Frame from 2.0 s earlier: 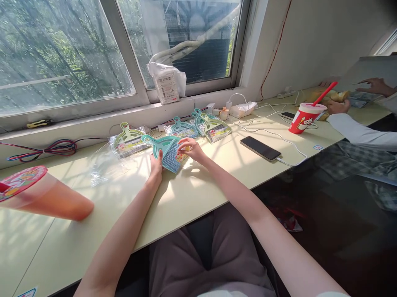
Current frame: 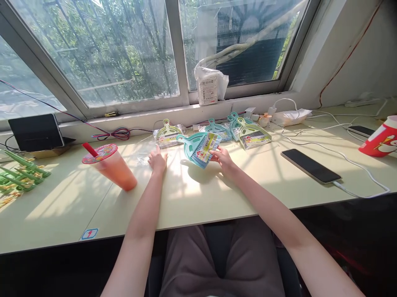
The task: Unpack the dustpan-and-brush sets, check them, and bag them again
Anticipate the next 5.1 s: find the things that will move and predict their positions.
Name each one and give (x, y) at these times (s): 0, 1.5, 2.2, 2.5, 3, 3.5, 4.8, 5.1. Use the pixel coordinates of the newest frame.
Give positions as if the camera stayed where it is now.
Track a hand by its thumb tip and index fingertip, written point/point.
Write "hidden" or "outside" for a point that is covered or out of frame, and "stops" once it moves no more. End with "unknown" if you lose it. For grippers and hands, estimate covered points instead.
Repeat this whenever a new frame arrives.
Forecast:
teal dustpan and brush set: (200, 148) (203, 140) (203, 140) (206, 138) (201, 144) (203, 147) (196, 147) (199, 145)
clear plastic bag: (144, 160) (178, 138) (192, 140) (200, 137) (194, 140) (196, 143) (191, 146) (194, 144)
left hand: (167, 153)/(162, 147) (169, 138)/(158, 139) (196, 146)/(201, 144) (203, 149)/(205, 143) (200, 150)/(200, 144) (198, 155)/(204, 152) (200, 154)/(206, 145) (200, 153)/(203, 142)
right hand: (209, 152)/(210, 148) (210, 148)/(213, 144) (210, 147)/(213, 144) (212, 146)/(216, 143) (207, 150)/(210, 146) (207, 152)/(214, 137) (201, 155)/(200, 145) (205, 150)/(205, 140)

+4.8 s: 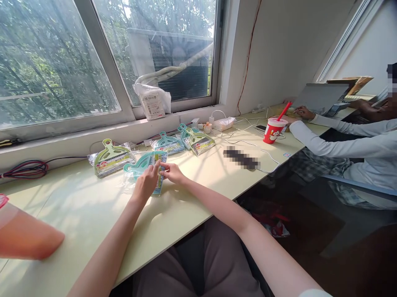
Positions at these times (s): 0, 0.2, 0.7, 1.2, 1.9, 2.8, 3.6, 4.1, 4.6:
teal dustpan and brush set: (149, 167) (152, 164) (155, 156) (152, 159) (160, 156) (153, 163) (161, 164) (159, 166) (158, 157)
clear plastic bag: (140, 169) (143, 166) (152, 155) (150, 155) (160, 154) (155, 164) (161, 165) (158, 167) (158, 158)
left hand: (155, 174)/(160, 163) (155, 172)/(156, 160) (160, 170)/(153, 161) (150, 166)/(144, 162) (164, 168)/(162, 162) unknown
right hand: (156, 174)/(154, 164) (159, 168)/(159, 157) (164, 161)/(165, 151) (161, 164)/(161, 154) (168, 160)/(168, 156) (174, 159)/(167, 158) (175, 156)/(176, 156) (175, 165)/(171, 161) (176, 159)/(174, 154)

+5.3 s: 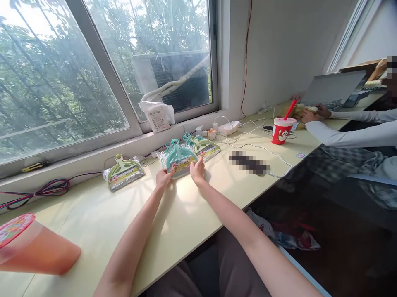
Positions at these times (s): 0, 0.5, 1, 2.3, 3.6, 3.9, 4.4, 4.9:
green dustpan: (123, 172) (123, 172) (123, 172) (130, 184) (141, 178) (144, 178) (153, 181) (151, 189)
green brush with grey bristles: (125, 175) (125, 175) (125, 175) (131, 185) (144, 178) (146, 178) (155, 181) (154, 189)
colorful paper label: (125, 177) (125, 177) (125, 177) (132, 186) (145, 183) (146, 184) (155, 187) (153, 194)
clear plastic bag: (122, 173) (122, 173) (122, 173) (128, 182) (142, 175) (145, 175) (153, 182) (143, 187)
left hand: (175, 172)/(173, 173) (169, 165)/(163, 165) (169, 163)/(160, 161) (124, 191)/(120, 191) (145, 194)/(143, 185) (148, 195)/(148, 185) (140, 187)/(146, 186) (120, 187)/(124, 184)
right hand: (194, 163)/(198, 155) (185, 170)/(180, 165) (183, 172)/(178, 170) (174, 185)/(169, 188) (164, 180)/(164, 181) (162, 181)/(164, 178) (165, 182)/(169, 176) (164, 186)/(165, 179)

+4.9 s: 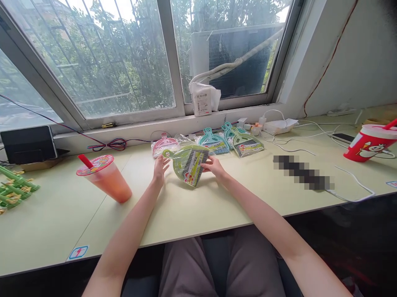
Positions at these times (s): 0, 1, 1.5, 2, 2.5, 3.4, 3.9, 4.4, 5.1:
green dustpan: (188, 163) (196, 156) (188, 162) (184, 163) (188, 166) (197, 168) (200, 169) (190, 174) (180, 180)
green brush with grey bristles: (190, 164) (198, 158) (190, 163) (185, 164) (189, 167) (198, 171) (201, 170) (220, 150) (224, 180)
colorful paper label: (194, 167) (200, 162) (199, 170) (238, 166) (251, 165) stops
clear plastic bag: (181, 159) (150, 163) (147, 166) stops
left hand: (162, 154)/(164, 153) (148, 160)/(139, 155) (182, 162)/(178, 156) (171, 157)/(173, 155) (176, 159)/(178, 156) (192, 165)/(191, 156) (191, 162)/(193, 155) unknown
right hand: (198, 165)/(200, 159) (207, 159)/(209, 155) (197, 166)/(199, 157) (238, 164)/(239, 157) (248, 157)/(250, 147) (195, 161)/(196, 158) (197, 161)/(201, 161) (218, 141)/(217, 144) (218, 171)/(224, 169)

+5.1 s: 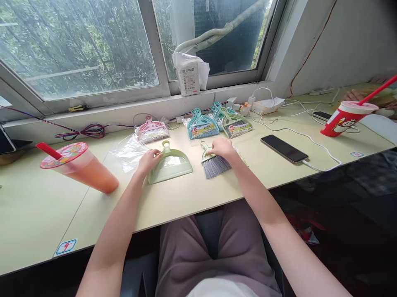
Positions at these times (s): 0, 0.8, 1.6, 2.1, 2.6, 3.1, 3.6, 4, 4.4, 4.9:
green dustpan: (169, 165) (171, 166) (190, 169) (192, 172) (179, 153) (184, 155) (176, 141) (183, 141) (179, 149) (181, 149)
green brush with grey bristles: (214, 162) (211, 161) (190, 167) (191, 171) (179, 155) (184, 157) (179, 143) (186, 143) (182, 150) (184, 150)
colorful paper label: (243, 144) (243, 144) (243, 144) (243, 144) (225, 157) (187, 156) (180, 146) (184, 144) (183, 152) (185, 153)
clear plastic bag: (128, 153) (128, 153) (128, 153) (128, 153) (128, 153) (128, 153) (128, 153) (128, 153) (127, 159) (141, 140)
left hand: (163, 153)/(161, 155) (163, 152)/(163, 157) (184, 154)/(183, 156) (188, 155)/(183, 157) (173, 151)/(172, 152) (177, 150)/(176, 150) (177, 150)/(166, 143) (156, 145)/(156, 140) (150, 155)/(147, 155) (150, 151)/(150, 141)
right hand: (207, 154)/(214, 152) (210, 150)/(210, 148) (188, 151)/(190, 147) (183, 156)/(185, 150) (226, 148)/(228, 143) (195, 145)/(199, 145) (190, 142)/(195, 138) (189, 146)/(191, 143) (187, 152)/(188, 149) (189, 152)/(189, 149)

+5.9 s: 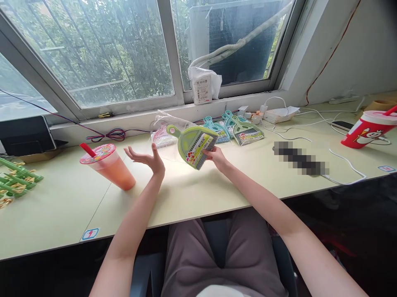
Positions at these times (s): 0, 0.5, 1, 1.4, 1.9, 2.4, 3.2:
colorful paper label: (198, 149) (196, 152) (195, 154) (200, 148) (204, 152) (204, 153) (205, 144)
clear plastic bag: (172, 132) (177, 135) (181, 135) (194, 135) (199, 139) (200, 143) (201, 134)
left hand: (153, 144)/(129, 145) (176, 145)/(177, 139) (173, 144)/(182, 142) (195, 155)/(195, 150) (198, 160)/(196, 152) (200, 162)/(198, 153) (198, 154)/(202, 151)
right hand: (200, 150)/(202, 148) (198, 152)/(200, 149) (197, 154)/(198, 150) (200, 149)/(202, 148) (210, 145)/(210, 146) (212, 142)/(211, 147) (206, 143)/(212, 141)

